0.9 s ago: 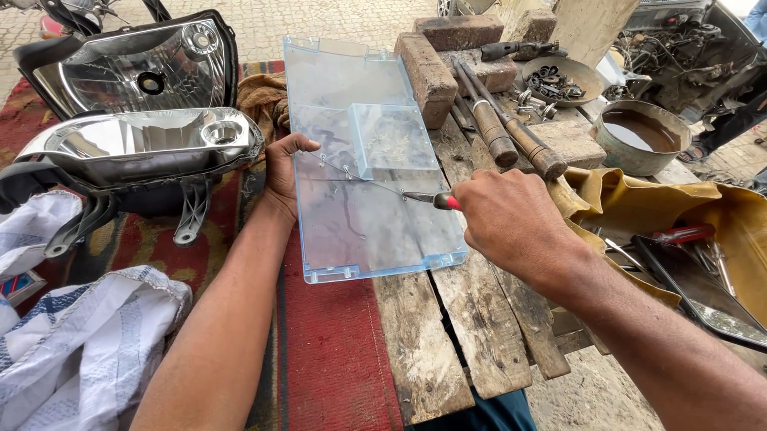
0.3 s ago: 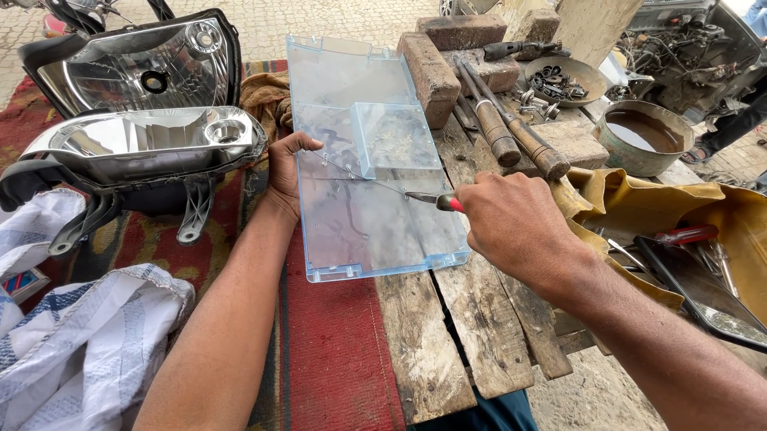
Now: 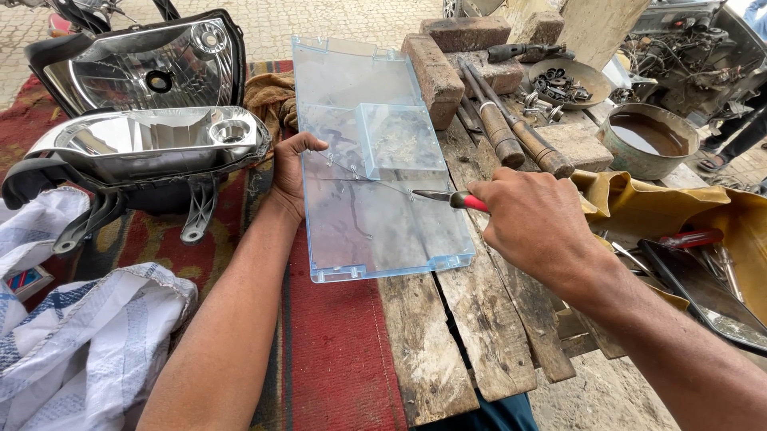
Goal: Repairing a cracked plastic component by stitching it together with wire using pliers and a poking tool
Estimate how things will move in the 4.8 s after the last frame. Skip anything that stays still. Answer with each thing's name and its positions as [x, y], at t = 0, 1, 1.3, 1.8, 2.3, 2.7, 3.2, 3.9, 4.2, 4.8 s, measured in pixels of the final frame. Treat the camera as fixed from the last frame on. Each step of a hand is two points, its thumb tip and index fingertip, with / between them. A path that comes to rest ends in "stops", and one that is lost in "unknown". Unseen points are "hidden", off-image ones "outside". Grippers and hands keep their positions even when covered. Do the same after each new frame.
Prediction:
red-handled pliers: [461, 200] [455, 205] [454, 205] [455, 205] [530, 102] [541, 112] [541, 123] stops
left hand: [323, 150]/[326, 132] [326, 151]/[331, 131] [323, 150]/[331, 131] [323, 151]/[331, 133] [332, 148]/[344, 138] [335, 150]/[345, 144] [337, 144]/[341, 138] [331, 153]/[345, 146] [328, 155]/[343, 145] [329, 155]/[343, 139]
right hand: [504, 213]/[473, 203] [497, 219]/[481, 219] [497, 220]/[481, 219] [498, 215]/[482, 220] [537, 144]/[514, 136] [540, 126]/[540, 126] [603, 95]/[628, 137] [436, 167]/[412, 161] [436, 191]/[412, 189] [442, 197]/[418, 198]

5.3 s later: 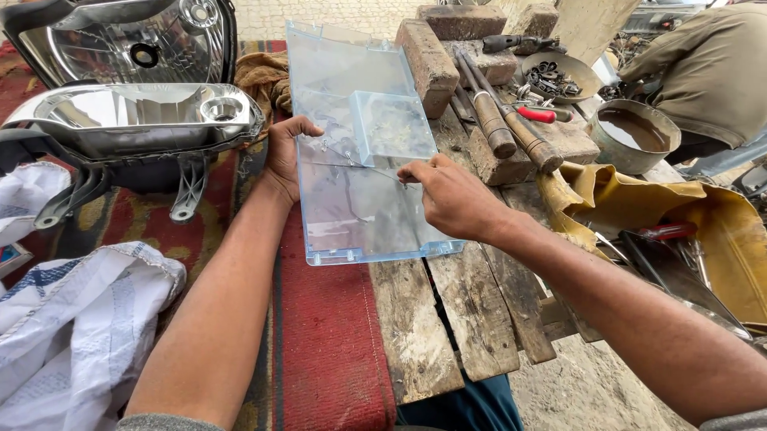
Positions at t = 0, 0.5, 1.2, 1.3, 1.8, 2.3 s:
right hand: [432, 187]/[403, 182] [427, 187]/[404, 181] [421, 195]/[402, 183] [431, 188]/[402, 174] [444, 190]/[405, 167] [438, 192]/[404, 182]

